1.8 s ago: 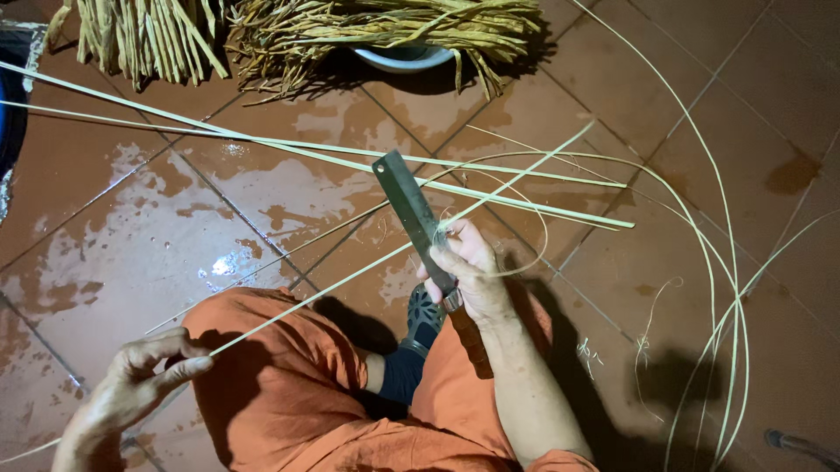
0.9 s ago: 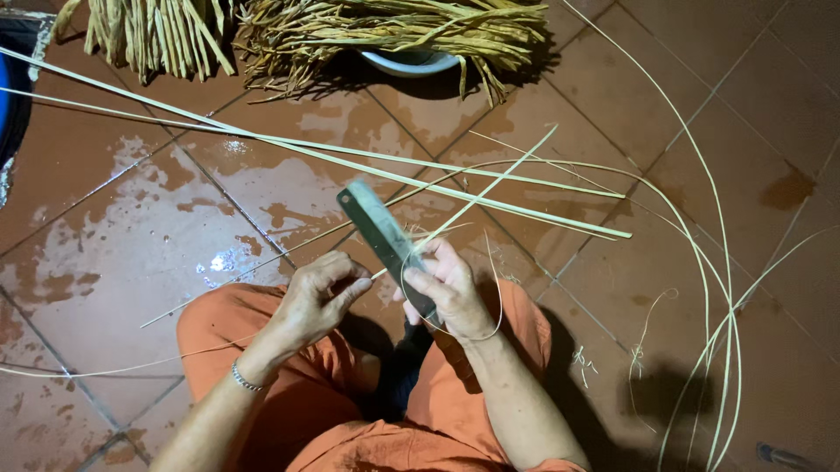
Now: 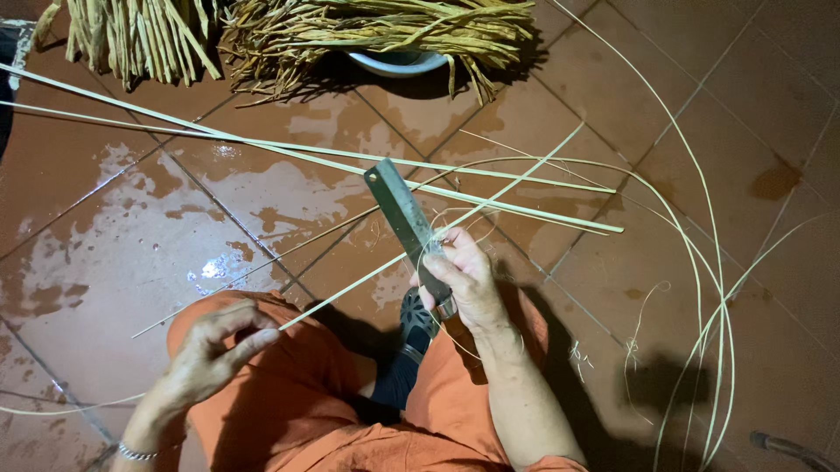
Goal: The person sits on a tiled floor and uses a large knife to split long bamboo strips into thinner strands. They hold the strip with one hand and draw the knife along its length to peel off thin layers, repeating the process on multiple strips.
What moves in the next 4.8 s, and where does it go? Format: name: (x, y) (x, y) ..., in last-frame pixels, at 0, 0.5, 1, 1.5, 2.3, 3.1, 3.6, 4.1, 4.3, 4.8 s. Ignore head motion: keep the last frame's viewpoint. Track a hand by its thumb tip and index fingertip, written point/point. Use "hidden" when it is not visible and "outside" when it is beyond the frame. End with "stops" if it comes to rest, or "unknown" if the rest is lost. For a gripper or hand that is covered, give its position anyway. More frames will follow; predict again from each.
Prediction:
large knife with wooden handle: (425, 260) (426, 258) (463, 246) (406, 276) (425, 257) (394, 274) (402, 273) (443, 262) (396, 291) (388, 292)
long thin bamboo strip: (308, 312) (307, 304) (326, 291) (380, 277) (306, 306) (359, 292) (349, 302) (319, 307) (339, 300) (364, 300)
left hand: (274, 339)/(275, 337) (235, 348)/(237, 351) (238, 341)/(242, 310) (376, 286)/(371, 279) (285, 322)/(289, 323) (350, 305)/(354, 294) (340, 310)/(341, 309) (312, 314)/(315, 316) (331, 309)/(335, 311) (357, 305)/(360, 304)
right hand: (430, 258)/(434, 241) (430, 256)/(432, 241) (465, 236)/(467, 224) (412, 274)/(415, 253) (430, 253)/(436, 240) (399, 271)/(403, 259) (409, 273)/(414, 258) (445, 259)/(431, 233) (401, 286)/(394, 259) (393, 291)/(392, 274)

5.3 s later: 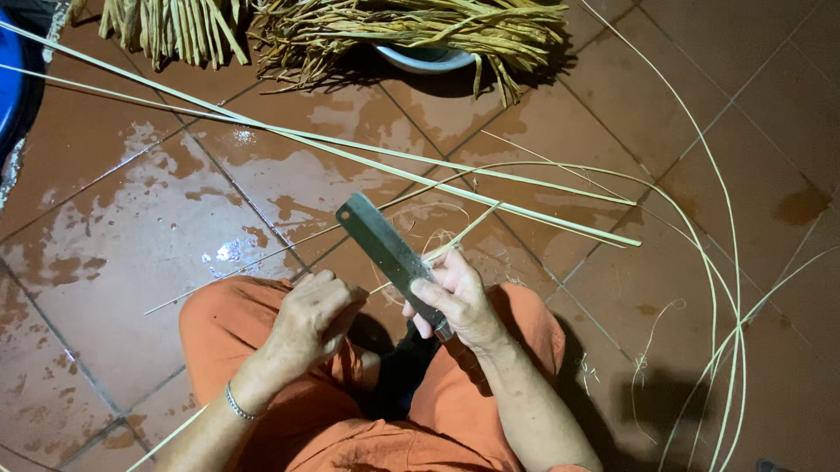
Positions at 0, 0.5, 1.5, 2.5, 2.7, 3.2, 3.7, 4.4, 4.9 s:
large knife with wooden handle: (412, 286) (423, 280) (501, 255) (401, 280) (396, 287) (420, 274) (465, 257) (416, 279) (432, 270)
long thin bamboo strip: (375, 291) (373, 308) (352, 279) (366, 281) (369, 278) (360, 294) (332, 299) (389, 281) (350, 299)
left hand: (359, 308)/(360, 300) (362, 324)/(360, 318) (342, 286)/(346, 290) (357, 288)/(361, 289) (366, 285)/(370, 287) (341, 304)/(352, 307) (286, 321)/(299, 324) (382, 288)/(383, 287) (335, 311)/(341, 312)
right hand: (418, 282)/(420, 268) (434, 277)/(437, 263) (500, 260)/(486, 220) (410, 278)/(402, 249) (405, 285)/(398, 263) (434, 273)/(434, 254) (475, 256)/(475, 238) (423, 281)/(426, 265) (447, 271)/(447, 253)

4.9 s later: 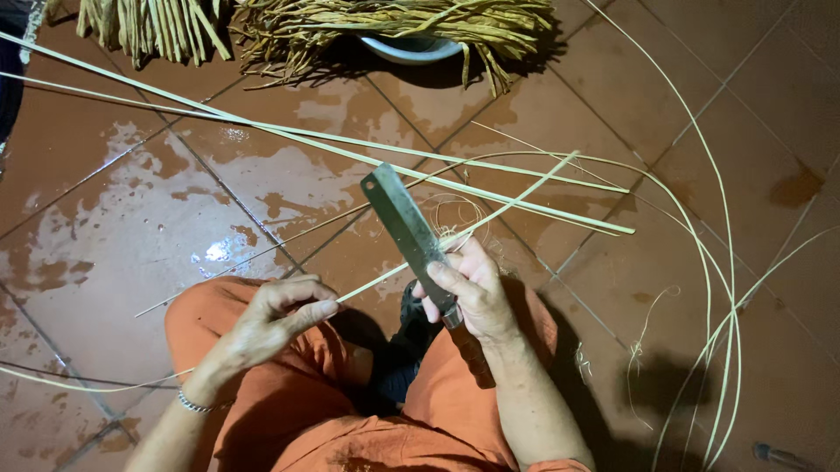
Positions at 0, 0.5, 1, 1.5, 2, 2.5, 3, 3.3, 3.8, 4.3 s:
large knife with wooden handle: (425, 266) (429, 266) (374, 294) (386, 290) (410, 272) (510, 238) (484, 236) (575, 226) (390, 288) (415, 268)
long thin bamboo strip: (344, 298) (310, 290) (352, 296) (339, 312) (313, 331) (275, 331) (328, 280) (310, 292) (354, 282) (344, 295)
left hand: (329, 310)/(336, 311) (290, 308)/(301, 305) (352, 306)/(357, 292) (337, 324)/(343, 320) (308, 345)/(317, 344) (263, 344)/(276, 345) (338, 288)/(340, 280) (253, 318)/(262, 311) (357, 286)/(363, 282) (340, 305)/(350, 301)
right hand: (440, 266)/(440, 249) (436, 267)/(429, 236) (384, 292)/(384, 271) (399, 287)/(399, 267) (422, 267)/(423, 248) (510, 224)/(510, 206) (488, 226)/(486, 207) (592, 200)/(586, 180) (390, 281)/(384, 261) (418, 263)/(415, 244)

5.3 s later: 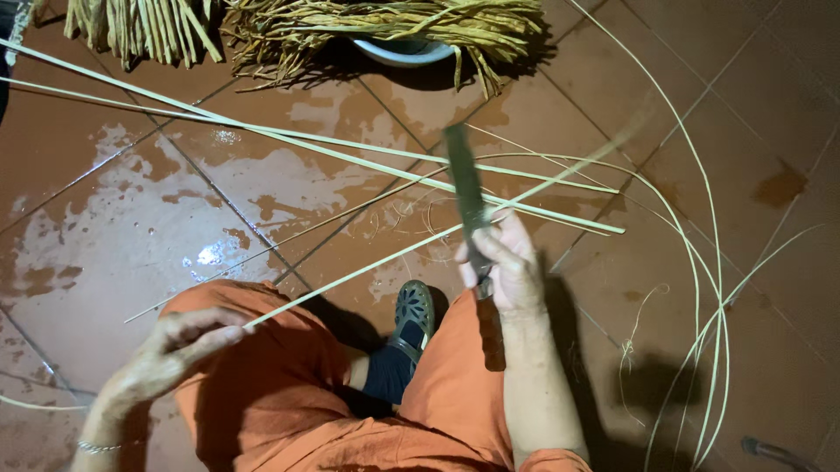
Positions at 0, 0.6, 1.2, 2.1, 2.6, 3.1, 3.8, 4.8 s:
large knife with wooden handle: (475, 243) (406, 273) (455, 246) (438, 251) (406, 255) (366, 235) (405, 233) (485, 233)
long thin bamboo strip: (308, 296) (379, 274) (333, 300) (322, 277) (205, 331) (205, 331) (205, 331) (279, 240)
left hand: (231, 338)/(243, 337) (373, 283)/(371, 275) (321, 309)/(324, 310) (315, 287)/(319, 284) (381, 240)/(375, 226) (323, 196)/(329, 196) (344, 201)/(349, 195) (277, 232)/(282, 224)
right hand: (480, 235)/(479, 215) (412, 270)/(414, 251) (460, 243)/(464, 229) (443, 248)/(439, 224) (416, 247)/(417, 243) (566, 209)/(559, 210) (405, 228)/(402, 226) (490, 201)/(479, 199)

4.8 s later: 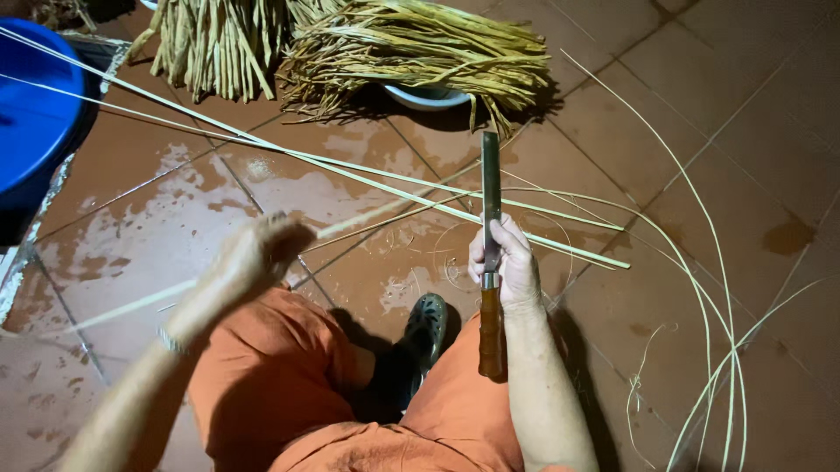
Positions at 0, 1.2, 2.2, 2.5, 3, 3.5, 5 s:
large knife with wooden handle: (492, 252) (556, 220) (421, 250) (425, 244) (446, 236) stops
long thin bamboo strip: (308, 239) (362, 203) (385, 206) (394, 210) (383, 216) (368, 220) (384, 212)
left hand: (303, 240)/(308, 233) (353, 216)/(353, 229) (387, 232)/(397, 235) (386, 236)/(391, 242) (362, 244)/(365, 252) (342, 246)/(338, 256) (364, 238)/(361, 248)
right hand: (498, 222)/(488, 221) (567, 191)/(559, 159) (418, 240)/(414, 224) (422, 235)/(421, 220) (450, 224)/(448, 211) (457, 220)/(458, 210) (452, 220)/(456, 211)

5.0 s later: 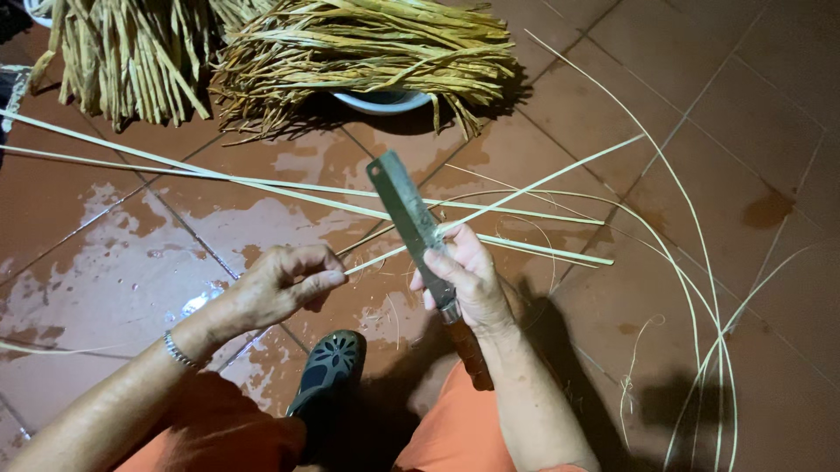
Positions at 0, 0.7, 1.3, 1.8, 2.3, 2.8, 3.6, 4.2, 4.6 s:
large knife with wooden handle: (429, 262) (433, 255) (406, 273) (433, 263) (477, 253) (406, 273) (461, 259) (425, 274) (457, 262)
long thin bamboo strip: (349, 271) (349, 256) (366, 266) (348, 276) (323, 282) (372, 270) (341, 279) (364, 279) (355, 283)
left hand: (339, 278)/(338, 287) (304, 275)/(315, 261) (360, 271)/(360, 274) (341, 285)/(340, 285) (306, 293)/(305, 294) (364, 277)/(371, 260) (332, 285)/(334, 288) (354, 286)/(360, 288) (339, 289)/(346, 291)
right hand: (431, 252)/(434, 239) (430, 243)/(436, 232) (402, 262)/(406, 249) (433, 251)/(436, 239) (481, 241)/(485, 232) (405, 265)/(411, 249) (463, 249)/(465, 236) (426, 268)/(427, 252) (464, 253)/(467, 236)

